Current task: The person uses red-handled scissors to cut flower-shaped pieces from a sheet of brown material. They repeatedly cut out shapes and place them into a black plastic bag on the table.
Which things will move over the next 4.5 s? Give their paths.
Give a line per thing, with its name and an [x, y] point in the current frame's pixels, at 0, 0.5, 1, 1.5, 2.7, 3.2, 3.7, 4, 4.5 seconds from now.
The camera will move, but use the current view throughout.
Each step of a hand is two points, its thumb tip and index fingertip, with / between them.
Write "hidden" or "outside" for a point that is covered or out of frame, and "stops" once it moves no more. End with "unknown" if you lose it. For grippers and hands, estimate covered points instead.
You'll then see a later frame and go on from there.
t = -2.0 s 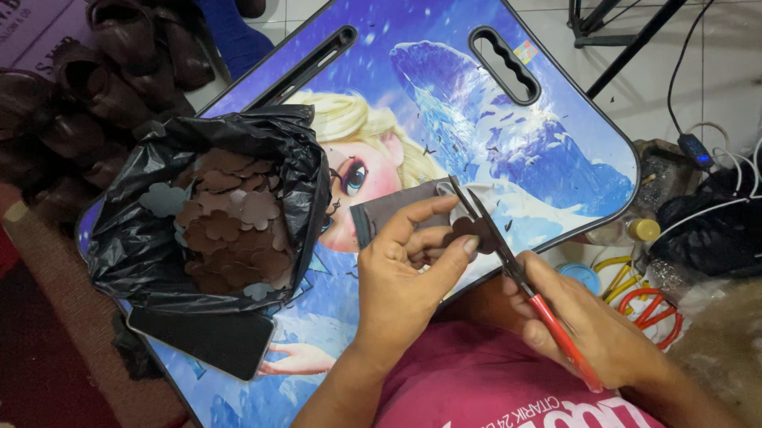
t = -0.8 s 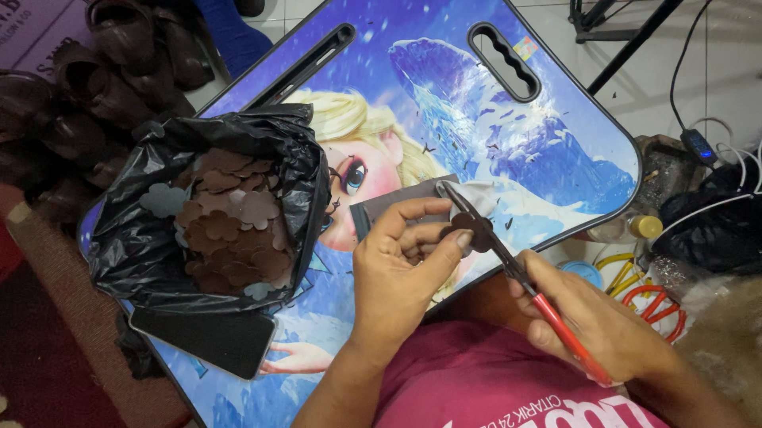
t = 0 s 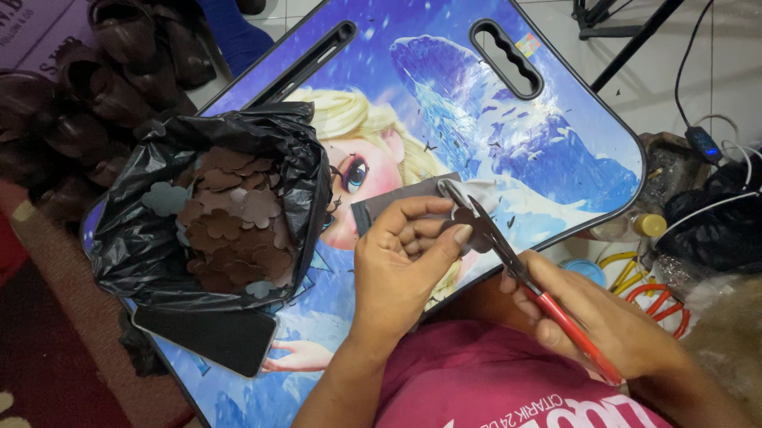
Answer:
red-handled scissors: [524, 277] [524, 276] [523, 273] [551, 230] [478, 156] stops
brown flower-shaped cutout: [472, 231] [479, 235] [488, 245] [469, 225] [408, 195] [358, 345] [372, 328] [379, 319] [380, 320]
left hand: [462, 235]/[449, 207] [473, 242]/[462, 221] [492, 257]/[481, 230] [473, 239]/[462, 216] [350, 199]/[389, 160] [245, 216]/[217, 182] [392, 338]/[381, 317] [402, 347]/[390, 320] [394, 329]/[387, 301]
right hand: [528, 331]/[510, 277] [527, 327]/[512, 273] [534, 327]/[497, 258] [528, 272]/[529, 244] [477, 186]/[510, 143] [496, 181]/[519, 151] [472, 232]/[481, 233] [454, 254]/[459, 244] [507, 192]/[523, 160]

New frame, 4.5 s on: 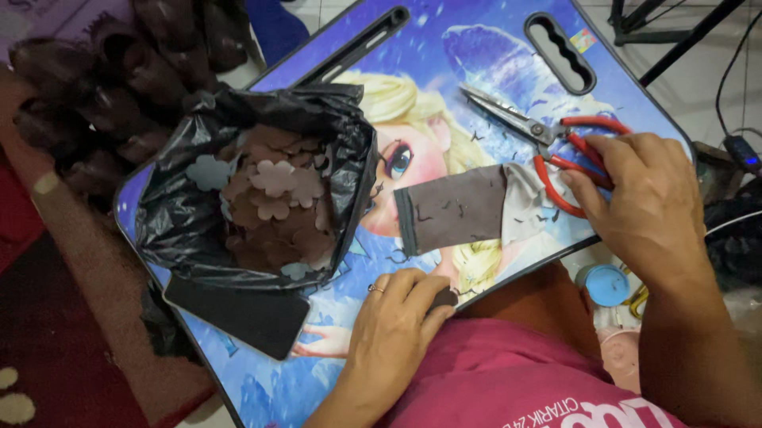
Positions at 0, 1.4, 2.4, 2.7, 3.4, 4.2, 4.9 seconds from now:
red-handled scissors: [550, 137] [560, 268] [560, 277] [557, 274] [560, 270] [553, 287] [551, 271]
brown flower-shaped cutout: [445, 298] [523, 203] [536, 227] [534, 226] [525, 224] [508, 233] [494, 211]
left hand: [448, 312]/[444, 283] [506, 215]/[499, 176] [515, 241]/[509, 197] [514, 239]/[508, 196] [506, 232]/[495, 181] [489, 239]/[460, 152] [481, 214]/[487, 181]
right hand: [571, 178]/[592, 146] [550, 323]/[530, 273] [547, 340]/[533, 279] [548, 338]/[535, 283] [552, 338]/[545, 293] [541, 352]/[560, 302] [562, 321]/[518, 289]

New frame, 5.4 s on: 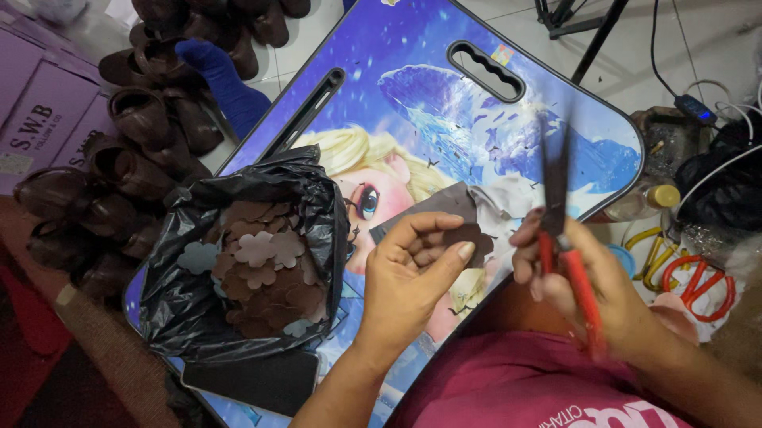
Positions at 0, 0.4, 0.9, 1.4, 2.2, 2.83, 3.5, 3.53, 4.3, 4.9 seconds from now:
red-handled scissors: [554, 229] [519, 280] [520, 281] [520, 277] [524, 279] [537, 260] [523, 282] [524, 283] [524, 282] [550, 233]
brown flower-shaped cutout: [469, 244] [473, 253] [477, 258] [478, 256] [476, 254] [467, 254] [469, 249] [468, 249] [468, 249] [482, 258]
left hand: [463, 250]/[456, 224] [467, 257]/[458, 225] [474, 263]/[466, 233] [475, 261]/[467, 232] [474, 260]/[466, 229] [469, 259]/[455, 230] [467, 250]/[458, 223] [467, 250]/[458, 223] [467, 251]/[457, 222] [476, 254]/[478, 235]
right hand: [534, 279]/[518, 244] [523, 335]/[501, 291] [532, 337]/[508, 287] [529, 334]/[512, 283] [533, 331]/[524, 293] [532, 310]/[536, 284] [532, 336]/[523, 304] [534, 337]/[523, 304] [532, 335]/[522, 297] [520, 283]/[526, 260]

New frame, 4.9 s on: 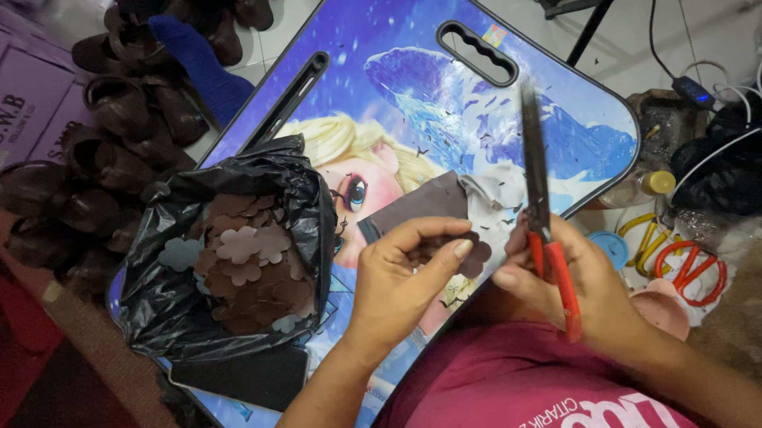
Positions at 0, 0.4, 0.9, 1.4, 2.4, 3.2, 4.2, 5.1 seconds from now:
red-handled scissors: [539, 226] [586, 201] [520, 272] [512, 273] [510, 271] [512, 283] [519, 283] [518, 285]
brown flower-shaped cutout: [468, 253] [479, 240] [461, 234] [462, 244] [470, 246] [476, 266] [473, 262] [467, 263]
left hand: [462, 250]/[464, 230] [482, 260]/[469, 217] [458, 252]/[445, 211] [466, 258]/[449, 219] [473, 258]/[455, 236] [467, 259]/[451, 252] [466, 261]/[448, 243] [464, 257]/[447, 245]
right hand: [508, 278]/[514, 254] [505, 255]/[531, 226] [523, 319]/[501, 283] [512, 327]/[493, 280] [507, 319]/[486, 257] [518, 339]/[487, 265] [522, 340]/[498, 280] [518, 339]/[501, 266]

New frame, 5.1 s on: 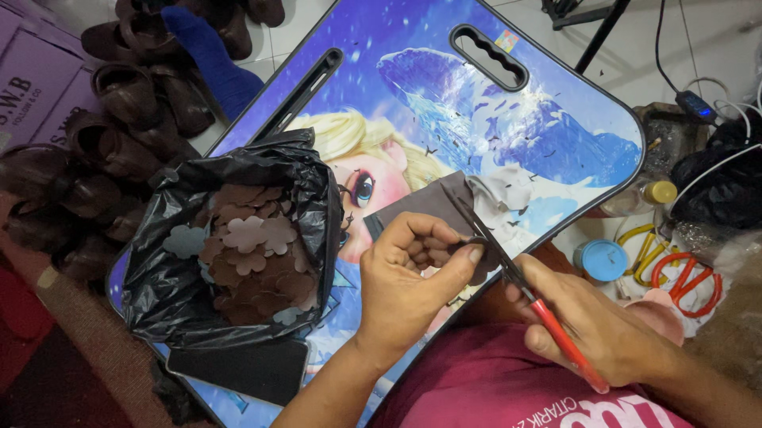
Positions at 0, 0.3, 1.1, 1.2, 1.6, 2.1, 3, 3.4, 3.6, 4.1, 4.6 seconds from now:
red-handled scissors: [522, 283] [527, 284] [521, 259] [521, 259] [522, 259] [522, 260] [532, 236] [533, 234] [532, 258] [528, 272] [527, 272]
brown flower-shaped cutout: [475, 258] [472, 263] [433, 207] [434, 207] [434, 207] [437, 207] [429, 200] [433, 203] [437, 218] [475, 239] [482, 247]
left hand: [472, 252]/[456, 239] [470, 256]/[450, 241] [423, 211]/[407, 180] [424, 214]/[409, 183] [427, 214]/[414, 189] [435, 219]/[409, 189] [385, 198]/[389, 156] [429, 215]/[404, 177] [442, 223]/[443, 195] [464, 242]/[461, 219] [472, 250]/[468, 226]
right hand: [520, 336]/[504, 265] [525, 333]/[528, 291] [519, 302]/[521, 283] [519, 303]/[521, 285] [515, 302]/[518, 281] [514, 303]/[516, 283] [529, 280]/[532, 269] [532, 282]/[533, 265] [529, 300]/[521, 271] [530, 326]/[506, 283] [527, 327]/[502, 268]

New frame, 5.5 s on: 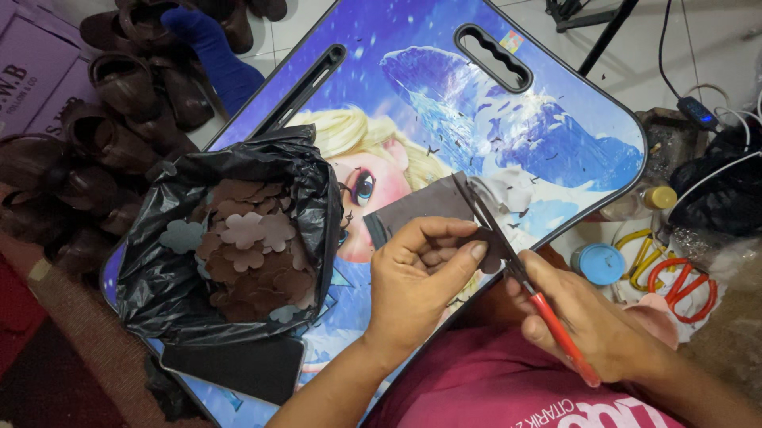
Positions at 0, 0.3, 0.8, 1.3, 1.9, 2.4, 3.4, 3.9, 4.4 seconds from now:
brown flower-shaped cutout: [481, 250] [481, 250] [471, 249] [467, 247] [472, 256] [471, 257] [467, 242] stops
left hand: [475, 252]/[470, 231] [473, 252]/[468, 228] [464, 245]/[464, 216] [464, 247]/[442, 193] [470, 255]/[447, 190] [472, 256]/[449, 191] [474, 250]/[465, 223] stops
right hand: [526, 322]/[508, 277] [523, 323]/[525, 294] [526, 316]/[530, 286] [530, 324]/[512, 281] [534, 330]/[523, 284] [535, 332]/[521, 286] [529, 330]/[514, 284] [529, 325]/[514, 266] [530, 325]/[522, 263]

